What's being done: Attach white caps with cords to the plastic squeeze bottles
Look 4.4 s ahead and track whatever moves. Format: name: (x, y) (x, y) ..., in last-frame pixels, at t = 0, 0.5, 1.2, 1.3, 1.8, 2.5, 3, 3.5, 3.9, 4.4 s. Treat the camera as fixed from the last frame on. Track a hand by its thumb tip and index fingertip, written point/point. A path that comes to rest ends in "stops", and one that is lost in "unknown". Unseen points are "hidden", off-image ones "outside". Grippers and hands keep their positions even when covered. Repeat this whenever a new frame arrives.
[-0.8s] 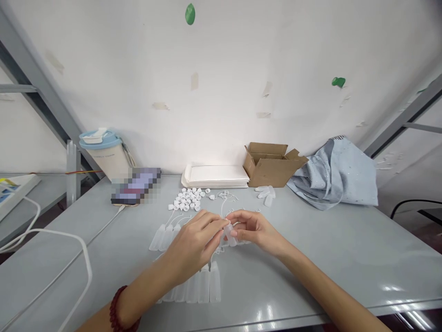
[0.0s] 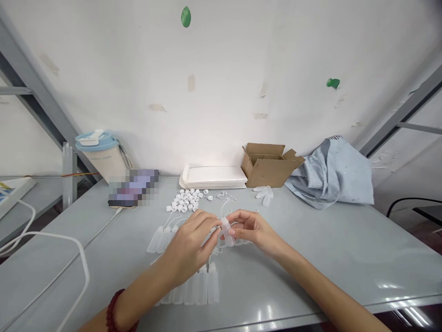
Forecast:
translucent squeeze bottle with corded cap: (227, 233) (228, 234) (232, 283) (230, 289) (225, 285) stops
left hand: (215, 229)/(225, 228) (226, 245)/(231, 226) (224, 300)/(237, 273) (222, 307)/(234, 280) (219, 299)/(224, 277) (221, 300)/(227, 274) (216, 217)/(222, 219) unknown
right hand: (230, 231)/(226, 224) (230, 231)/(223, 222) (238, 212)/(239, 227) (238, 214)/(239, 228) (238, 214)/(239, 227) (238, 212)/(240, 226) (248, 200)/(249, 211) (268, 195)/(262, 192) (277, 198)/(270, 189) (277, 195)/(271, 193)

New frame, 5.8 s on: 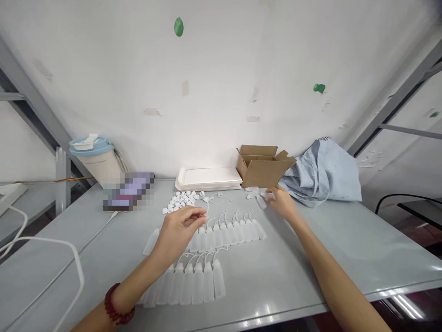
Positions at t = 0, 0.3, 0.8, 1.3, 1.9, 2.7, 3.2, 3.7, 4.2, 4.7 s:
translucent squeeze bottle: (269, 196) (256, 193) (224, 225) (224, 230) (223, 232) (223, 227) (222, 232) stops
white cap with cord: (207, 215) (206, 214) (211, 221) (216, 224) (217, 226) (219, 221) (218, 224) (220, 223) (220, 220) (222, 225)
left hand: (207, 218)/(207, 216) (206, 216)/(206, 213) (209, 221)/(214, 225) (211, 223)/(218, 230) (215, 229)/(217, 230) (212, 229)/(219, 235) (215, 228)/(218, 229) (213, 230)/(220, 226) (216, 239)/(224, 226) (219, 239)/(228, 222)
right hand: (269, 198)/(265, 194) (256, 195)/(255, 192) (224, 229)/(219, 223) (221, 234)/(218, 226) (221, 236)/(214, 220) (223, 231)/(220, 222) (223, 234)/(215, 225) (225, 231)/(215, 228) (226, 227)/(218, 219) (224, 231)/(213, 229)

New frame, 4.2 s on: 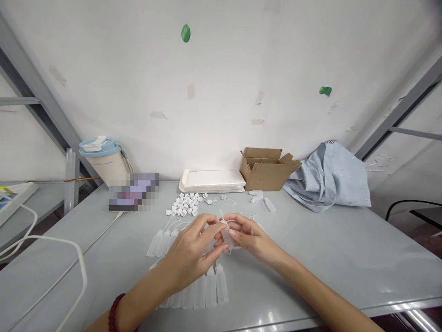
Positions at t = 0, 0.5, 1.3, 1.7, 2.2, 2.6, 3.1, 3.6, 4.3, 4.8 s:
translucent squeeze bottle: (227, 237) (226, 234) (237, 264) (239, 290) (234, 288) (232, 287) stops
white cap with cord: (223, 223) (225, 228) (236, 249) hidden hidden hidden hidden hidden (228, 266) (228, 266)
left hand: (220, 243)/(227, 230) (222, 242)/(232, 226) (236, 278)/(242, 250) (239, 310)/(244, 280) (236, 305)/(234, 278) (234, 302)/(229, 278) (232, 302)/(228, 280) (235, 303)/(232, 275) (212, 204)/(217, 206) (208, 204)/(215, 207)
right hand: (230, 230)/(221, 222) (227, 235)/(217, 232) (242, 267)/(235, 261) (246, 282)/(245, 286) (246, 284)/(235, 279) (245, 288)/(234, 279) (244, 287)/(234, 279) (245, 282)/(235, 277) (256, 203)/(251, 206) (269, 205)/(254, 197)

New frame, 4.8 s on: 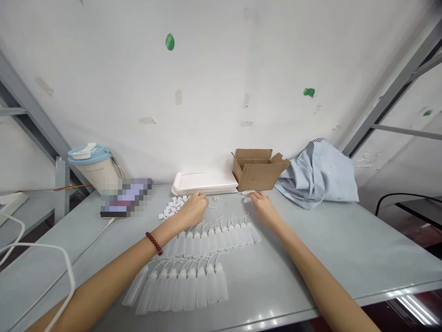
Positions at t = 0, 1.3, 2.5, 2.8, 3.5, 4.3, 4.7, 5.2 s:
translucent squeeze bottle: (248, 199) (243, 207) (218, 228) (218, 229) (218, 231) (220, 231) (221, 236) (226, 255)
white cap with cord: (207, 201) (205, 222) (211, 223) (212, 224) (214, 225) (220, 220) (220, 221) (223, 240)
left hand: (200, 207)/(208, 209) (204, 223)/(205, 224) (212, 225)/(213, 222) (212, 226)/(214, 223) (210, 225)/(219, 225) (216, 240)/(221, 226) (220, 245)/(224, 228) (227, 268)/(228, 248)
right hand: (260, 204)/(246, 197) (241, 208)/(236, 203) (220, 233)/(215, 219) (219, 235)/(211, 219) (216, 237)/(212, 223) (217, 230)/(219, 220) (217, 231)/(219, 224) (226, 246)/(223, 249)

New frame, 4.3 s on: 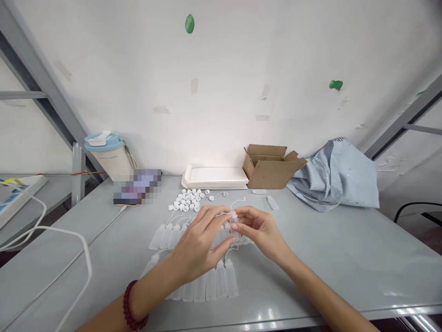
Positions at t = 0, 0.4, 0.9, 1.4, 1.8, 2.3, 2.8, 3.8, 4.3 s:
translucent squeeze bottle: (233, 227) (234, 232) (239, 251) (246, 280) (247, 290) (244, 285) (242, 285) (241, 280) (241, 280)
white cap with cord: (233, 216) (233, 217) (235, 236) hidden hidden hidden hidden (238, 262) (238, 262)
left hand: (229, 236)/(235, 221) (234, 241)/(238, 224) (240, 265)/(242, 245) (249, 305)/(248, 272) (249, 312)/(247, 282) (244, 303)/(241, 278) (242, 300)/(240, 278) (224, 208)/(225, 209) (223, 193)/(227, 200)
right hand: (231, 226)/(232, 216) (232, 227)/(232, 219) (240, 243)/(236, 245) (256, 275)/(251, 276) (256, 278)/(249, 279) (255, 282)/(245, 280) (255, 285)/(246, 279) (264, 196)/(262, 197) (270, 201)/(273, 197)

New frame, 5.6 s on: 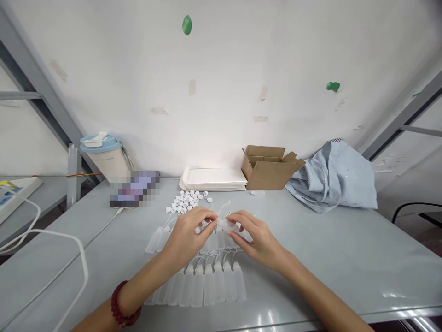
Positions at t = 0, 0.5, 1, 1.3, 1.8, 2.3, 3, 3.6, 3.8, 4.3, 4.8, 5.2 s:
translucent squeeze bottle: (227, 225) (227, 225) (228, 224) (229, 223) (231, 223) (230, 224) (231, 234) (247, 273) (250, 278) (252, 290) (253, 288) (251, 285)
white cap with cord: (219, 222) (221, 221) (224, 217) (226, 218) (227, 216) (228, 215) (230, 220) (245, 255) (248, 259) hidden hidden hidden
left hand: (216, 220)/(219, 223) (214, 221)/(223, 222) (215, 226)/(229, 220) (215, 229)/(230, 217) (217, 229)/(232, 220) (218, 229)/(231, 222) (228, 243)/(237, 224) (251, 293)/(254, 263) (252, 298)/(256, 267) (253, 305)/(251, 284) (252, 302)/(250, 283) (251, 296)/(252, 274)
right hand: (232, 233)/(225, 221) (231, 232)/(224, 221) (230, 232)/(223, 212) (231, 231)/(225, 212) (231, 230)/(227, 215) (230, 229)/(228, 218) (227, 230)/(233, 225) (253, 269)/(253, 266) (257, 276)/(255, 275) (262, 283)/(260, 290) (261, 281)/(260, 288) (260, 279)/(256, 282)

